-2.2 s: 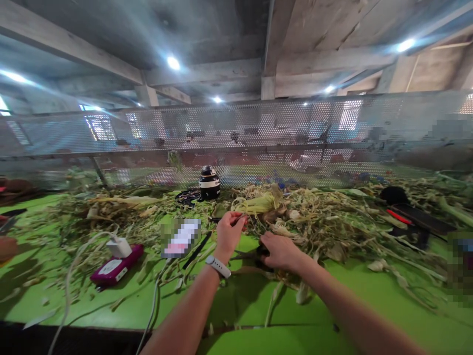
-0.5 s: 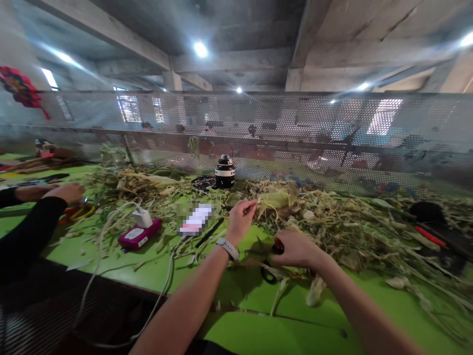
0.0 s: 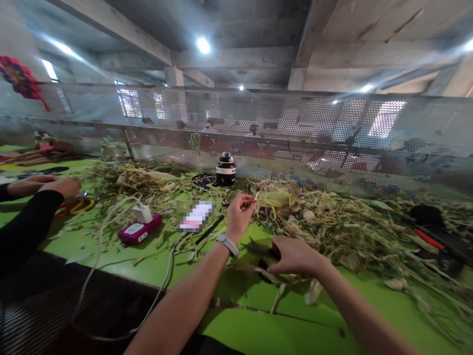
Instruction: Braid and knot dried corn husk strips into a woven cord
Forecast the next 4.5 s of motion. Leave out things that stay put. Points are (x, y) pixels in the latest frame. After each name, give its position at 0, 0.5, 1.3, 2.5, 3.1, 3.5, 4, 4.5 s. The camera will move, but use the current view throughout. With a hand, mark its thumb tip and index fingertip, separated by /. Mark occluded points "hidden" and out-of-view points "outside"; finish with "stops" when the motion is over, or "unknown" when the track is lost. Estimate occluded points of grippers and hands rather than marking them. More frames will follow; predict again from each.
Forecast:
black-handled scissors: (271, 252) (277, 238) (277, 220) (274, 216) (271, 217) (272, 217) (276, 215) (280, 219)
left hand: (256, 203)/(252, 201) (254, 200)/(249, 199) (254, 198)/(248, 198) (258, 201)/(254, 200) (255, 199)/(253, 200) (256, 199)/(253, 202) (256, 199)/(252, 203) (248, 194)/(245, 197)
right hand: (272, 269)/(275, 255) (285, 249)/(286, 245) (285, 217)/(279, 231) (282, 214)/(273, 230) (278, 215)/(271, 231) (279, 215)/(270, 232) (281, 213)/(276, 228) (283, 220)/(284, 233)

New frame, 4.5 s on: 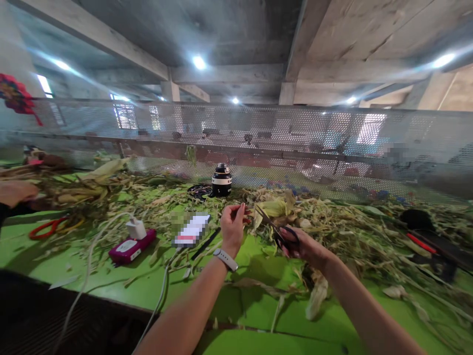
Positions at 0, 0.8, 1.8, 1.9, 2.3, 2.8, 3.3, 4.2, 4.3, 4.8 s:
black-handled scissors: (276, 230) (276, 231) (274, 229) (274, 229) (276, 229) (272, 256) (282, 262) stops
braided corn husk strips: (248, 209) (251, 209) (250, 209) (250, 209) (248, 209) (250, 210) (271, 223) (274, 232) (274, 229) (275, 224)
left hand: (244, 206)/(242, 209) (248, 208)/(246, 212) (247, 208)/(245, 212) (247, 208)/(245, 212) (245, 207)/(242, 211) (244, 208)/(236, 207) (263, 219)/(256, 209) (276, 229)/(273, 233) (273, 227)/(272, 229) (272, 232)/(276, 224)
right hand: (280, 230)/(282, 244) (281, 227)/(276, 241) (283, 223)/(275, 247) (284, 222)/(276, 246) (285, 227)/(283, 245) (277, 263)/(276, 255) (276, 232)/(272, 230) (278, 225)/(276, 226) (276, 226)/(274, 227) (282, 229)/(275, 229)

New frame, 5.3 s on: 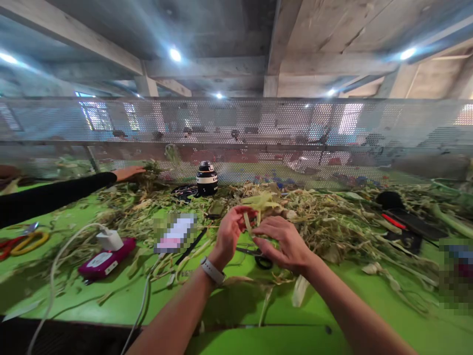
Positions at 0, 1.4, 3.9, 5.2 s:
braided corn husk strips: (251, 222) (264, 229) (247, 220) (256, 220)
left hand: (244, 214)/(250, 210) (264, 230)/(267, 236) unknown
right hand: (255, 238)/(252, 235) (264, 215)/(266, 223) (249, 244)/(247, 231) (265, 222)/(265, 226)

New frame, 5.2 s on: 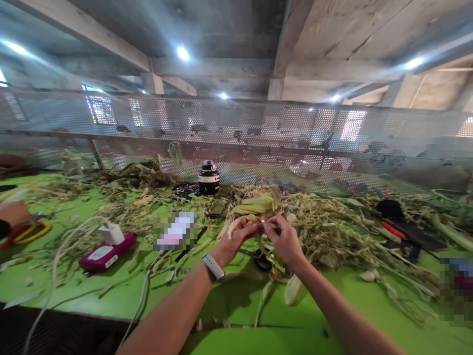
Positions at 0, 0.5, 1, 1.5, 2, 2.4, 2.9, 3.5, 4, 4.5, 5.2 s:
left hand: (261, 227)/(261, 224) (267, 236)/(259, 232) (263, 230)/(258, 226) (260, 229)/(257, 228) (264, 230)/(259, 229) (266, 231)/(263, 226) (263, 230)/(262, 228) (266, 232)/(263, 230) (264, 230)/(264, 230) (266, 230)/(263, 230) (261, 229)/(261, 229)
right hand: (265, 224)/(266, 228) (263, 227)/(262, 229) (264, 224)/(265, 225) (266, 224)/(266, 226) (264, 227)/(265, 225) (267, 223)/(268, 226) (268, 220)/(268, 223) (260, 235)/(259, 230) (267, 241)/(260, 234) (264, 240)/(259, 235) (261, 233)/(256, 232)

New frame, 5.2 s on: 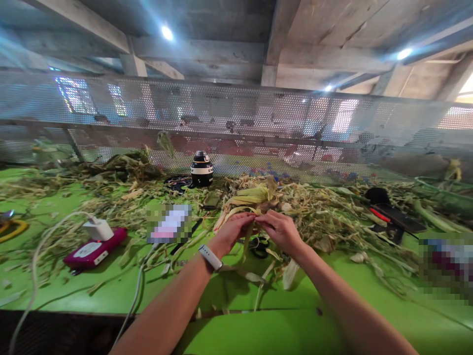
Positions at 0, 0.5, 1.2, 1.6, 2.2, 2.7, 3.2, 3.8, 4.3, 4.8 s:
left hand: (259, 218)/(258, 219) (257, 213)/(255, 213) (258, 216)/(254, 211) (256, 216)/(255, 212) (254, 220)/(256, 217) (254, 219)/(256, 221) (262, 218)/(260, 219) (251, 211)/(248, 207) (245, 209)/(245, 207) (250, 216)/(250, 219)
right hand: (258, 223)/(253, 222) (261, 221)/(255, 220) (256, 228)/(255, 226) (253, 230)/(254, 236) (262, 216)/(264, 223) (259, 215)/(263, 222) (261, 216)/(262, 220) (257, 220)/(263, 204) (255, 227)/(265, 198) (258, 220)/(255, 221)

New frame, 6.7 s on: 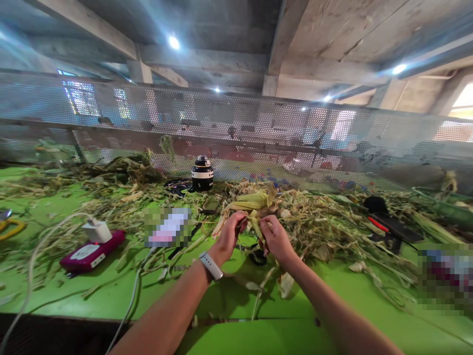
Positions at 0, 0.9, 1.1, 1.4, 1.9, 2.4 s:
braided corn husk strips: (253, 221) (247, 216) (247, 216) (244, 211) (245, 221) (257, 226)
left hand: (247, 213)/(248, 221) (239, 207)/(234, 211) (239, 206)/(235, 214) (239, 207)/(234, 214) (248, 215)/(241, 222) (253, 222)/(246, 227)
right hand: (260, 222)/(262, 226) (255, 226)/(269, 205) (259, 224)/(265, 211) (269, 219)/(256, 212) (272, 229)/(253, 221) (275, 226)/(254, 222)

